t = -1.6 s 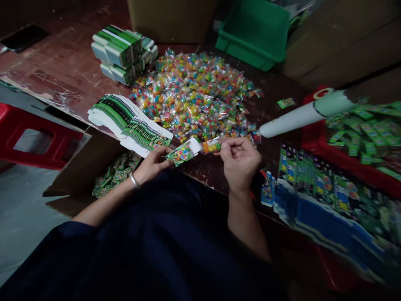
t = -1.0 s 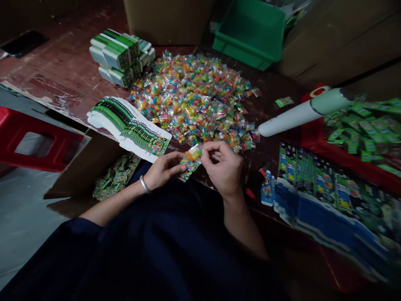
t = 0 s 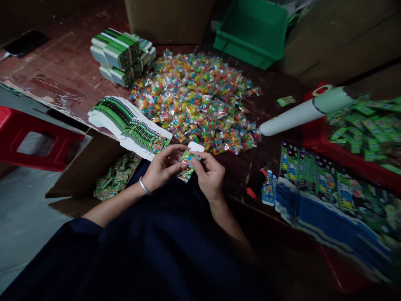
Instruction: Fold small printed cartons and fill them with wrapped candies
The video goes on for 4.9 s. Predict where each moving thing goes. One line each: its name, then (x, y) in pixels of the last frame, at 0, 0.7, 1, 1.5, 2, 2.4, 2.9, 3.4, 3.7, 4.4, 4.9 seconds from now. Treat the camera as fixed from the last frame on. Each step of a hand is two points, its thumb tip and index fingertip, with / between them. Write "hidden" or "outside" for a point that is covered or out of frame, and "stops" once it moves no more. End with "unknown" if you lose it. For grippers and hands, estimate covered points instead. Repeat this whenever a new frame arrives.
small green printed carton: (188, 165) (187, 169) (188, 167) (180, 172) hidden hidden hidden hidden hidden hidden hidden
small green printed carton: (160, 145) (160, 145) (160, 145) (160, 145) (160, 148) (167, 143) (176, 161) (184, 155) (186, 154) (186, 166) (187, 167)
left hand: (191, 166)/(188, 149) (190, 167)/(181, 153) (190, 169)/(184, 153) (184, 170)/(183, 158) unknown
right hand: (192, 159)/(191, 154) (190, 155)/(194, 156) (191, 151)/(194, 156) (186, 164)/(185, 163) (158, 165)/(159, 151) (175, 158)/(170, 158) (178, 171)/(183, 147) (190, 160)/(194, 155) (193, 155)/(194, 151) (196, 155)/(198, 154) (191, 152)/(194, 155)

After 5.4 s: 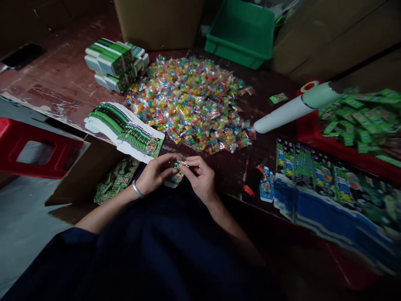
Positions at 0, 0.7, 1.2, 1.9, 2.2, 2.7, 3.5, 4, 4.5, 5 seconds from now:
small green printed carton: (176, 173) (180, 160) (187, 163) (184, 170) (182, 168) (175, 171) hidden hidden hidden hidden
small green printed carton: (153, 146) (153, 146) (153, 146) (153, 146) (153, 146) (153, 146) (155, 145) (165, 162) (175, 156) (180, 160)
left hand: (180, 171)/(181, 161) (177, 169)/(174, 162) (186, 170)/(185, 163) (186, 171)/(179, 155) (183, 170)/(178, 153) (177, 170)/(179, 158) (143, 148)/(144, 155) (166, 163)/(174, 157) (178, 156)/(175, 156) (181, 165)/(179, 147)
right hand: (183, 165)/(184, 164) (213, 144)/(213, 145) (193, 153)/(191, 155) (190, 158)/(195, 154) (186, 155)/(190, 156) (187, 158)/(181, 163) (165, 163)/(159, 162) (168, 172)/(170, 152) (178, 162)/(179, 161) (183, 160)/(187, 147)

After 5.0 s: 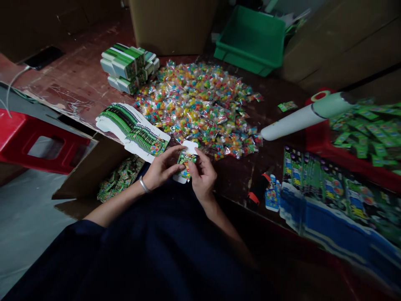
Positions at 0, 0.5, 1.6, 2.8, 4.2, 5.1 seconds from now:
small green printed carton: (186, 162) (184, 170) (181, 172) (190, 166) (187, 170) hidden
left hand: (186, 167)/(185, 150) (188, 171)/(181, 155) (183, 171)/(177, 161) (191, 170)/(191, 163) (188, 172)/(188, 153) (138, 156)/(136, 155)
right hand: (189, 162)/(193, 150) (193, 157)/(197, 155) (198, 159)/(198, 156) (200, 156)/(197, 158) (191, 156)/(194, 161) (156, 163)/(156, 158)

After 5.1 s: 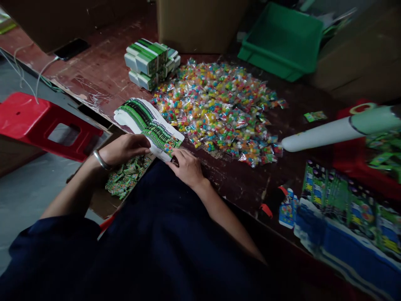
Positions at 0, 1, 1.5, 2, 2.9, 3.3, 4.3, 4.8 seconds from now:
small green printed carton: (170, 148) (192, 169) (199, 159) (197, 169) (194, 173) (196, 171) (201, 167) (204, 164)
clear packet of colorful candies: hidden hidden hidden hidden hidden hidden (238, 153) (222, 166)
left hand: (153, 153)/(149, 151) (200, 172)/(199, 170) (201, 161)/(193, 145) (202, 169)/(200, 161) (198, 168)/(198, 155) (199, 167)/(192, 158) (200, 172)/(197, 167) (196, 169)/(201, 162)
right hand: (168, 161)/(169, 156) (196, 170)/(202, 169) (204, 161)/(206, 154) (206, 162)/(207, 163) (203, 157)/(203, 164) (219, 158)/(218, 156) (238, 156)/(235, 157) (233, 166)/(231, 170)

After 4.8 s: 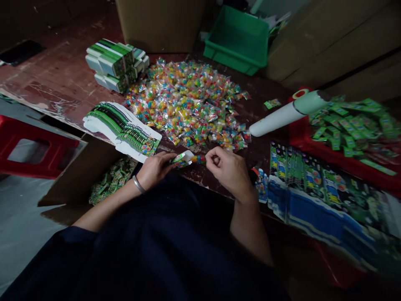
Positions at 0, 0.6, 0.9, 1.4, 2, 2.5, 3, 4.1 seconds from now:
small green printed carton: (182, 160) (181, 164) (182, 161) (182, 171) (179, 170) (175, 171) hidden hidden
small green printed carton: (150, 147) (150, 147) (150, 147) (150, 147) (150, 147) (150, 147) (149, 148) (166, 175)
left hand: (176, 165)/(180, 158) (179, 168)/(183, 162) (183, 166)/(180, 146) (187, 172)/(175, 156) (181, 172)/(181, 153) (178, 171)/(179, 156) unknown
right hand: (208, 157)/(207, 161) (189, 155)/(185, 157) (193, 158)/(192, 152) (186, 156)/(190, 155) (182, 154)/(186, 161) (183, 155)/(183, 163) (147, 167)/(148, 154) (170, 175)/(177, 171)

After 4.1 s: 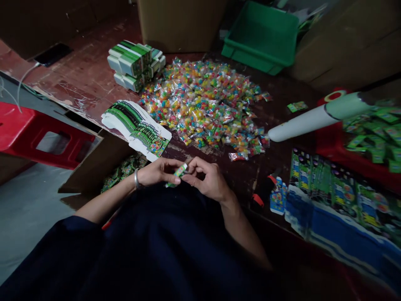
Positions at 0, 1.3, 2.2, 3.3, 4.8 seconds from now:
small green printed carton: (177, 175) (186, 169) (188, 168) (197, 171) (189, 169)
clear packet of colorful candies: (238, 156) (238, 156) (228, 161) (202, 162) hidden
left hand: (183, 181)/(188, 171) (192, 168)/(182, 153) (189, 169)/(180, 159) (199, 176)/(195, 167) (192, 170)/(191, 155)
right hand: (181, 175)/(188, 172) (195, 157)/(197, 158) (215, 160)/(217, 152) (204, 154)/(203, 160) (197, 157)/(196, 165)

